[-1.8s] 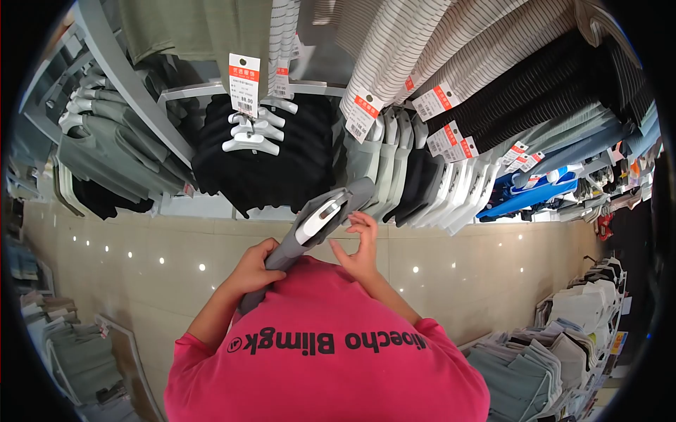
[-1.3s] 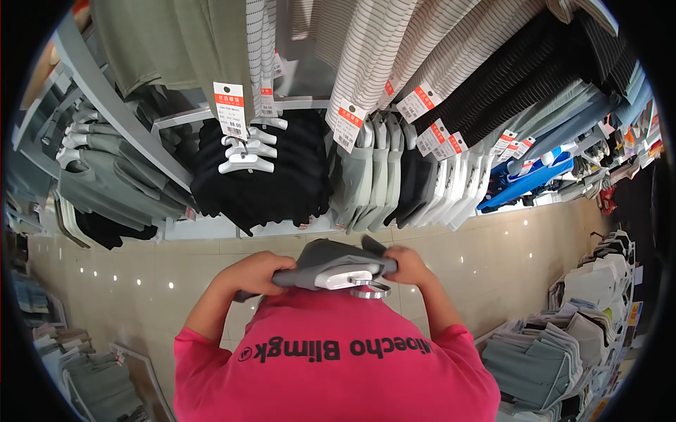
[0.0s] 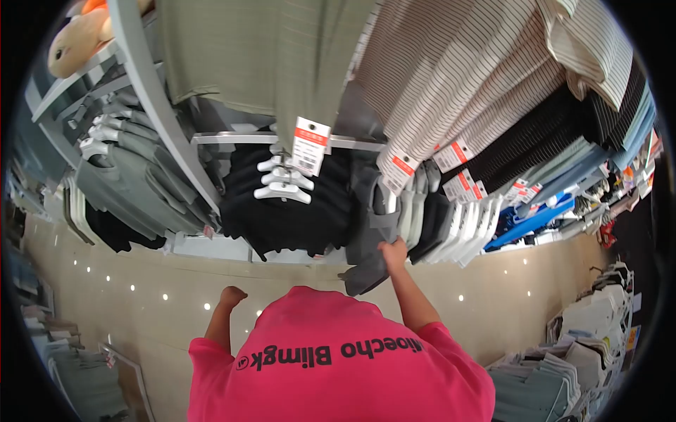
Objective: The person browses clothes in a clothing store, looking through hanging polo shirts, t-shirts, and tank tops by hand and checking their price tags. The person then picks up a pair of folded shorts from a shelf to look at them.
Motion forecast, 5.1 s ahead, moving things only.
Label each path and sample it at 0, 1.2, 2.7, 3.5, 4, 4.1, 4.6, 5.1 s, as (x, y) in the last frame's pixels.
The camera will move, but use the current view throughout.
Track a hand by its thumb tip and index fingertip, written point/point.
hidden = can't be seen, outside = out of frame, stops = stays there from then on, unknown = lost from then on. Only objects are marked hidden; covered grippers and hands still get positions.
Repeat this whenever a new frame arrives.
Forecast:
dark gray top on white hanger: (374, 224) (366, 211) stops
black T-shirt on white hanger: (283, 224) (286, 220) (283, 234) (281, 238) (287, 247) (289, 249) (305, 290) (283, 309)
left hand: (247, 299)/(243, 299) (247, 224)/(230, 198) (237, 227)/(230, 215) (230, 238)/(221, 223) (229, 243)/(219, 225) (230, 245)/(220, 226) (241, 304)/(230, 286) (175, 282)/(147, 246)
right hand: (381, 245)/(389, 241) (334, 229)/(337, 204) (335, 238)/(341, 225) (336, 244)/(343, 230) (350, 245)/(356, 229) (353, 247)/(359, 232) (370, 297)/(375, 280) (398, 282)/(412, 253)

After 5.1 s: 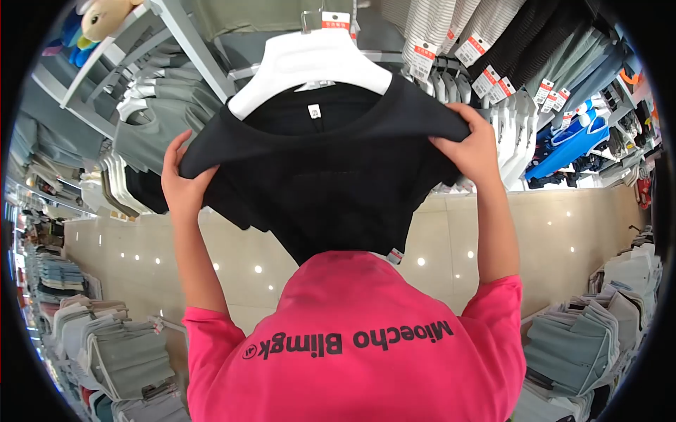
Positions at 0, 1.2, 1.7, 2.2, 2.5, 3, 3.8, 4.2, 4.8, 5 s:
black T-shirt on white hanger: (322, 174) (340, 110) (347, 112) (383, 129) (472, 212) (476, 223) (347, 205) (333, 177) (317, 149) (318, 149)
left hand: (214, 165)/(189, 131) (210, 90)/(193, 56) (224, 88)/(207, 56) (306, 236)/(289, 119) (453, 421)/(553, 373) (416, 360)/(483, 259) (303, 206)/(288, 189) (279, 173)/(266, 164) (267, 145)/(258, 135) (264, 151)/(256, 129)
right hand: (435, 137)/(444, 110) (473, 78)/(485, 49) (480, 72)/(473, 40) (492, 69)/(491, 47) (499, 110)/(500, 96) (497, 162)/(500, 152) (421, 202)/(426, 192) (394, 175)/(398, 165) (364, 155)/(372, 145) (366, 158)/(372, 148)

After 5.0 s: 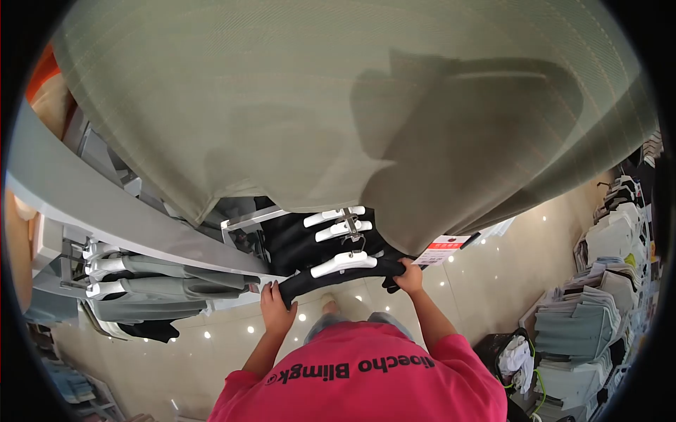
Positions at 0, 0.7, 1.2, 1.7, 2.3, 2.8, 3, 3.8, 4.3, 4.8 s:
left hand: (295, 304)/(277, 284) (335, 375)/(337, 369) (311, 406)/(311, 401) (246, 414)/(247, 411) (177, 375)/(172, 362) (132, 311)/(122, 294) (138, 319)/(136, 316) (161, 351)/(153, 339) (162, 351)/(153, 337) (160, 347)/(144, 332)
right hand: (395, 276)/(398, 263) (395, 298)/(401, 282) (402, 360)/(405, 359) (348, 347)/(351, 347) (227, 355)/(224, 347) (146, 320)/(132, 303) (149, 319)/(142, 307) (151, 304)/(151, 296) (145, 306)/(145, 297) (120, 314)/(122, 307)

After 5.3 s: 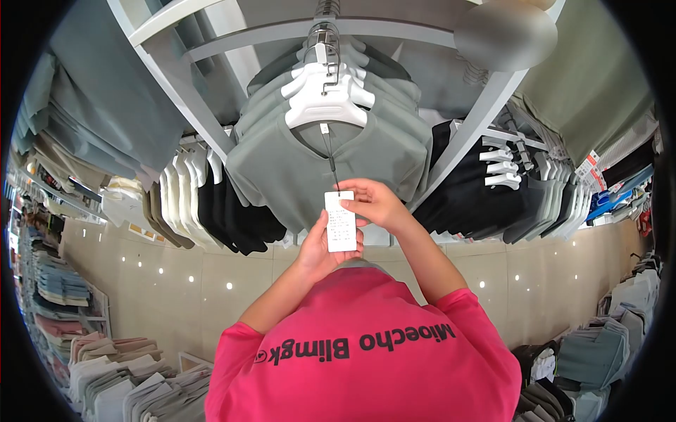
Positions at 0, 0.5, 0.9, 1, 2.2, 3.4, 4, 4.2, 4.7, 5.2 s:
white and dark hang tag: (340, 222) (334, 220) (336, 212) (336, 211) (335, 211) (328, 195) (326, 197) (326, 195) (326, 203) (327, 213)
left hand: (320, 209)/(362, 219) (314, 208)/(355, 215) (315, 203)/(358, 210) (315, 201)/(357, 206) (314, 201)/(348, 193) (308, 190)/(339, 182) (303, 194)/(331, 187) (303, 191)/(332, 183) (303, 199)/(335, 191) (304, 207)/(332, 200)
right hand: (343, 206)/(337, 187) (347, 250)/(341, 184) (350, 240)/(339, 185) (350, 240)/(339, 184) (353, 240)/(344, 180) (345, 223)/(334, 170) (342, 240)/(333, 188) (344, 239)/(336, 186) (345, 242)/(344, 184) (355, 219)/(350, 211)

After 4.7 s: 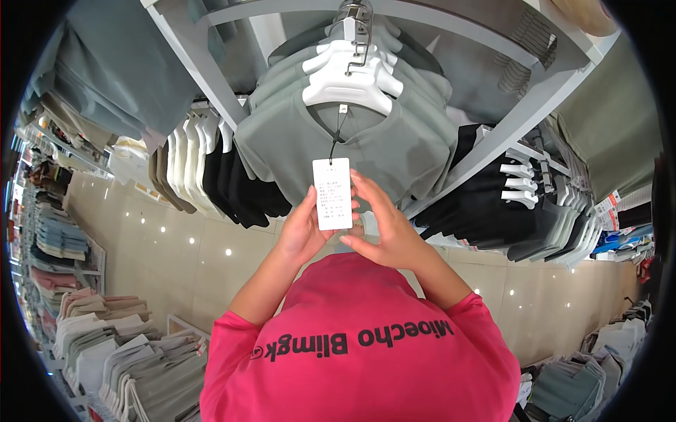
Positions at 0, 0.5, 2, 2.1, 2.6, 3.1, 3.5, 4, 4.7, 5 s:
white and dark hang tag: (333, 194) (332, 204) (353, 189) (365, 189) (379, 192) (356, 135) (346, 121) hidden hidden hidden
left hand: (309, 186)/(345, 182) (309, 195)/(341, 191) (357, 211)/(355, 187) (364, 216)/(362, 185) (336, 223)/(332, 199) (277, 255)/(263, 233) (248, 293)/(235, 277) (241, 268)/(235, 253) (177, 234)/(178, 223) (136, 243)/(137, 235)
right hand: (347, 240)/(355, 178) (362, 217)/(357, 207) (365, 203)/(358, 188) (369, 200)/(358, 190) (393, 185)/(370, 181) (348, 142)/(377, 117) (334, 123)/(367, 110) (329, 145)/(338, 135) (283, 155)/(291, 146) (203, 198)/(203, 192)

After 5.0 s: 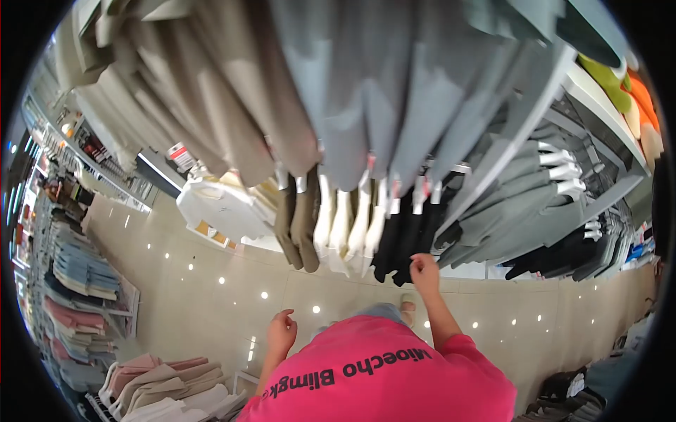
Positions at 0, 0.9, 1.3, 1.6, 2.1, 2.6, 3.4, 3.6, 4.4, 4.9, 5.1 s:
brown T-shirt on white hanger: (285, 232) (285, 232) (277, 216) (269, 219) (264, 268) (266, 331) (250, 309) (242, 300) (255, 272) (259, 235) (254, 224)
left hand: (295, 323)/(293, 312) (191, 259)/(192, 250) (173, 246)/(178, 240) (172, 240)/(176, 235) (202, 246)/(205, 232) (225, 265)/(225, 229) (230, 239)/(229, 211) (222, 233)/(221, 207) (233, 240)/(232, 226) (184, 250)/(188, 246) (174, 248)/(179, 246)
right hand: (417, 264)/(417, 258) (283, 208)/(295, 205) (282, 212)/(293, 209) (271, 218)/(285, 216) (270, 304)/(285, 298) (278, 403)/(299, 399) (298, 384)/(322, 373) (292, 371)/(314, 358) (252, 333)/(267, 327) (247, 263)/(262, 258) (246, 236)/(260, 232)

